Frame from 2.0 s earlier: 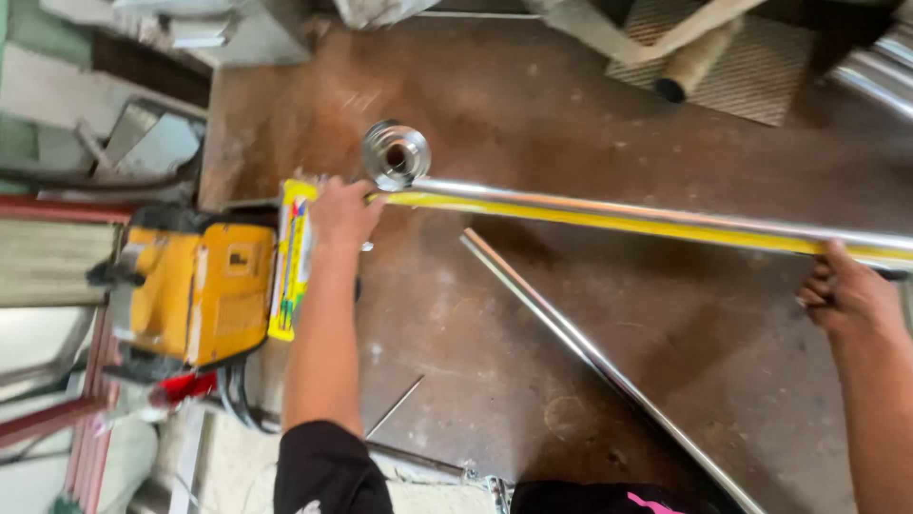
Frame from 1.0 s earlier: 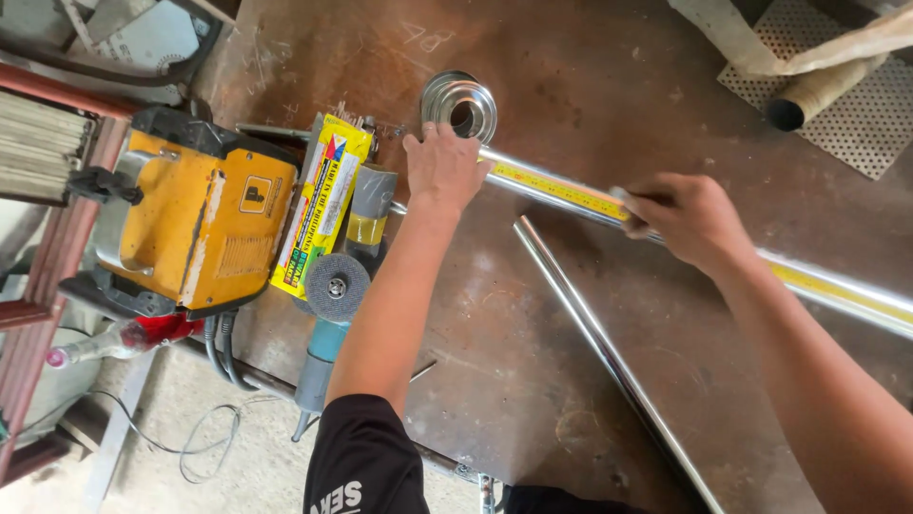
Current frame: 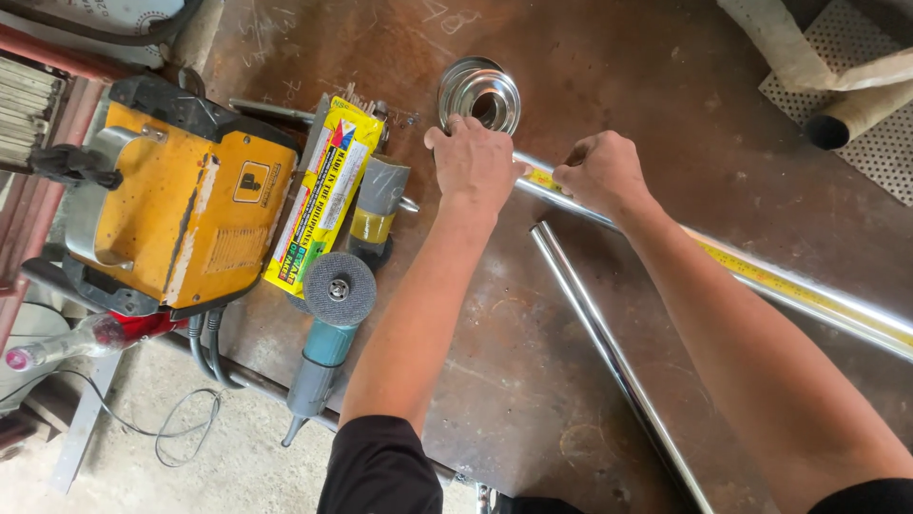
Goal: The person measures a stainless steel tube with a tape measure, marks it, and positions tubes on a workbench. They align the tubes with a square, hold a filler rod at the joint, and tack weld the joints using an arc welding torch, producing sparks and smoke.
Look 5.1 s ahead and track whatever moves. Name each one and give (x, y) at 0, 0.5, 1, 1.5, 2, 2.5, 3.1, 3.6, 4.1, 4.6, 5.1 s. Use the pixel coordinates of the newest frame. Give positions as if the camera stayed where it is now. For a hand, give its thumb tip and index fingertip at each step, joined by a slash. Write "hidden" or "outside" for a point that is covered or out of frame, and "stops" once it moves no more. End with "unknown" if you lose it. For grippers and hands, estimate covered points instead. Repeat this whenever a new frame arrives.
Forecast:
black tape measure with yellow blade: (519, 170) (520, 171) (517, 172) (518, 162) (511, 160) (503, 160) stops
small white marking chalk: hidden hidden hidden (694, 224) (710, 240) (716, 246) (708, 246) stops
right hand: (566, 176)/(568, 175) (572, 178)/(571, 179) (594, 165)/(598, 166) (706, 234)/(702, 232) (728, 250)/(724, 247) (731, 257)/(728, 251) (721, 256)/(718, 251) (718, 256)/(715, 252) (726, 256)/(722, 252) stops

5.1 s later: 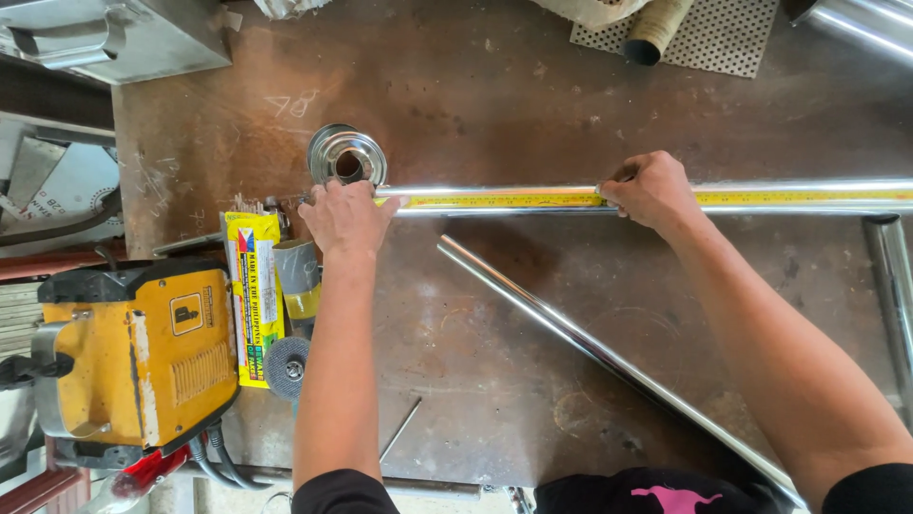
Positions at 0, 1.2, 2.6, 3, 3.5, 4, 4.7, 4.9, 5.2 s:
small white marking chalk: (599, 190) (601, 190) (591, 215) (590, 215) (599, 214) (600, 214) (602, 214) (597, 218) (601, 226)
right hand: (617, 190)/(616, 189) (618, 194)/(617, 192) (592, 221)/(596, 219) (591, 220)/(597, 218) (604, 219)/(606, 218) (605, 219)/(609, 217) (605, 220)/(607, 219) (595, 226)/(600, 232) (601, 231)/(607, 239)

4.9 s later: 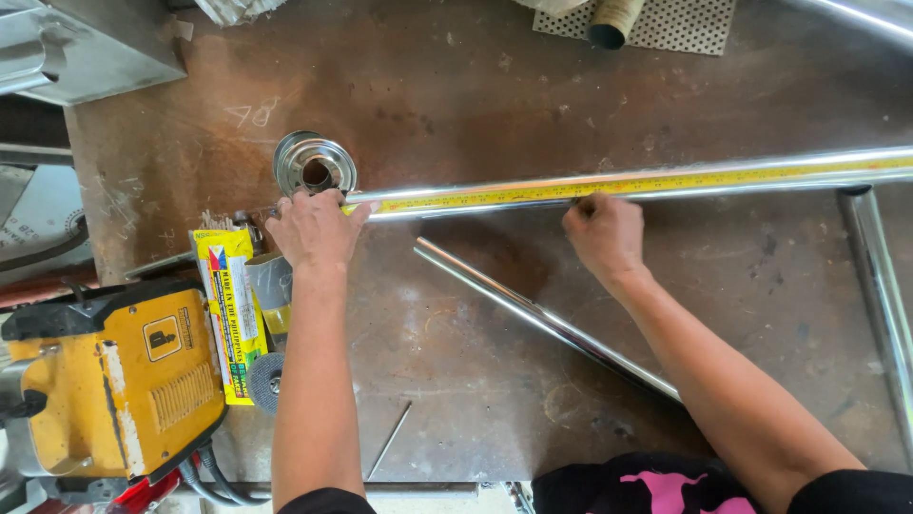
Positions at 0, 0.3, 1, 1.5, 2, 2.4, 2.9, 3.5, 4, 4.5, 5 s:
black tape measure with yellow blade: (344, 207) (345, 201) (344, 201) (347, 197) (336, 204) (328, 204) (324, 203) (323, 200) (320, 197) stops
small white marking chalk: (575, 204) (579, 213) (582, 202) (618, 251) (727, 268) (833, 218) (868, 180) (878, 174) (860, 184) (872, 171) (778, 282)
left hand: (367, 204)/(341, 202) (369, 202)/(344, 199) (369, 200)/(344, 196) (371, 198)/(348, 196) (367, 204)/(333, 197) (363, 200)/(324, 194) (359, 197)/(321, 193) (359, 194)/(321, 191) (356, 196)/(320, 190) (356, 194)/(315, 192) (348, 198)/(314, 190)
right hand: (574, 213)/(580, 218) (579, 217)/(586, 225) (582, 205)/(589, 208) (614, 257)/(629, 263) (729, 275)/(733, 274) (836, 225)/(834, 229) (868, 187)/(870, 191) (877, 177)/(876, 183) (862, 192)/(864, 190) (872, 183)/(879, 176) (783, 293)/(783, 290)

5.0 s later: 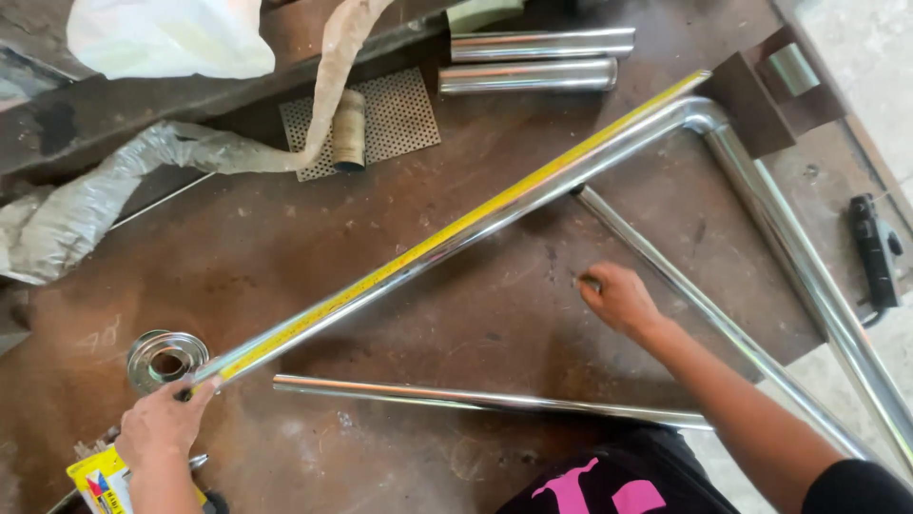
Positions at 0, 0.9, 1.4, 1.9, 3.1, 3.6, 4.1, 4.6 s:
black tape measure with yellow blade: (184, 394) outside outside outside outside stops
small white marking chalk: (576, 281) (621, 356) (608, 378) (623, 372) (589, 445) outside outside outside
straight stainless steel tube: (542, 405) (542, 405) (542, 405) (542, 405) (542, 405) (542, 405) (542, 405) (570, 396)
straight stainless steel tube: (735, 336) (735, 336) (735, 336) (735, 336) (735, 336) (701, 319) (757, 356) (737, 346)
left hand: (216, 379)/(188, 386) outside outside/(460, 502) outside (607, 459)/(590, 443) outside (440, 412)/(427, 402) (578, 412)/(577, 402)
right hand: (583, 287)/(584, 285) (624, 381)/(611, 350) (605, 378)/(596, 365) (626, 385)/(620, 370) (614, 463)/(598, 445) (685, 342)/(687, 332) (674, 390)/(681, 381) (730, 360)/(736, 347)

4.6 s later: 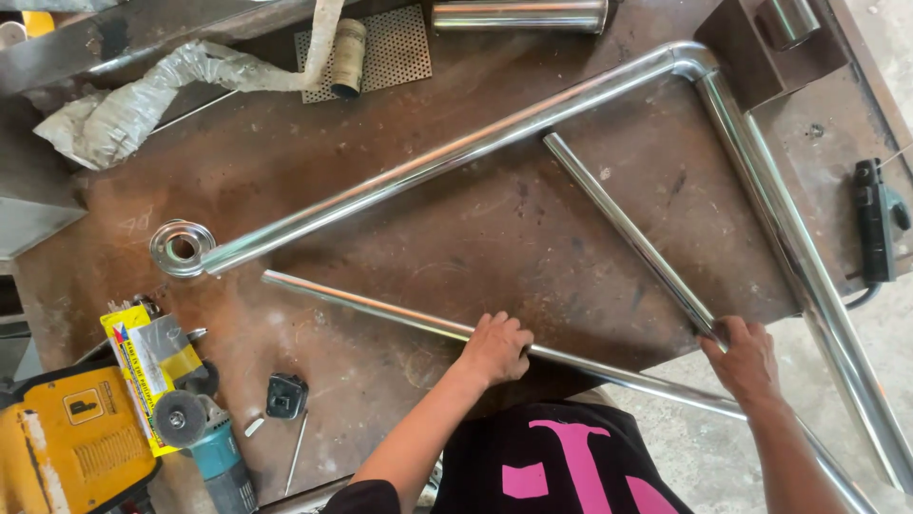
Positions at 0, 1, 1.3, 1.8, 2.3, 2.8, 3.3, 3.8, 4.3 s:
straight stainless steel tube: (525, 347) (507, 357) (507, 357) (523, 372) (468, 140) (420, 89) (432, 104) stops
straight stainless steel tube: (705, 321) (662, 315) (670, 336) (732, 302) (799, 266) (662, 317) (616, 293) (601, 306) (604, 308)
left hand: (519, 356)/(521, 348) (555, 171)/(539, 174) (538, 346)/(525, 316) (496, 377)/(492, 353) (466, 154)/(449, 137) (425, 100)/(410, 85) (565, 155)/(549, 178) (556, 158)/(543, 184) (547, 140)/(524, 150)
right hand: (701, 337)/(713, 327) (666, 367)/(684, 384) (680, 378)/(699, 393) unknown

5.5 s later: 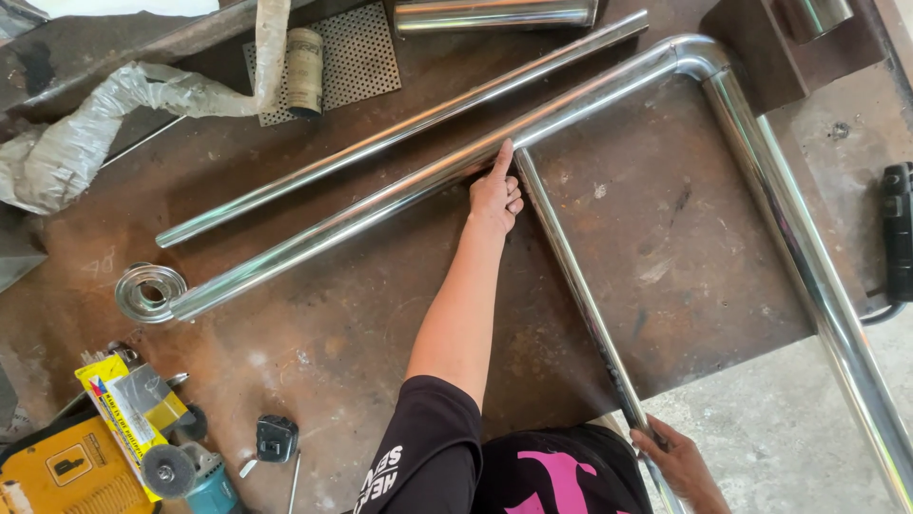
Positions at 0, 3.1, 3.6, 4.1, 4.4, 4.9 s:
straight stainless steel tube: (603, 343) hidden hidden (619, 243) (645, 279) (669, 314)
metal try square: (143, 388) (154, 372) (123, 398) (95, 407) (186, 399) (503, 314)
left hand: (504, 143)/(515, 161) (189, 348)/(212, 361) (158, 362)/(185, 365) (113, 405)/(135, 413) (222, 397)/(238, 407) (485, 352)/(471, 349)

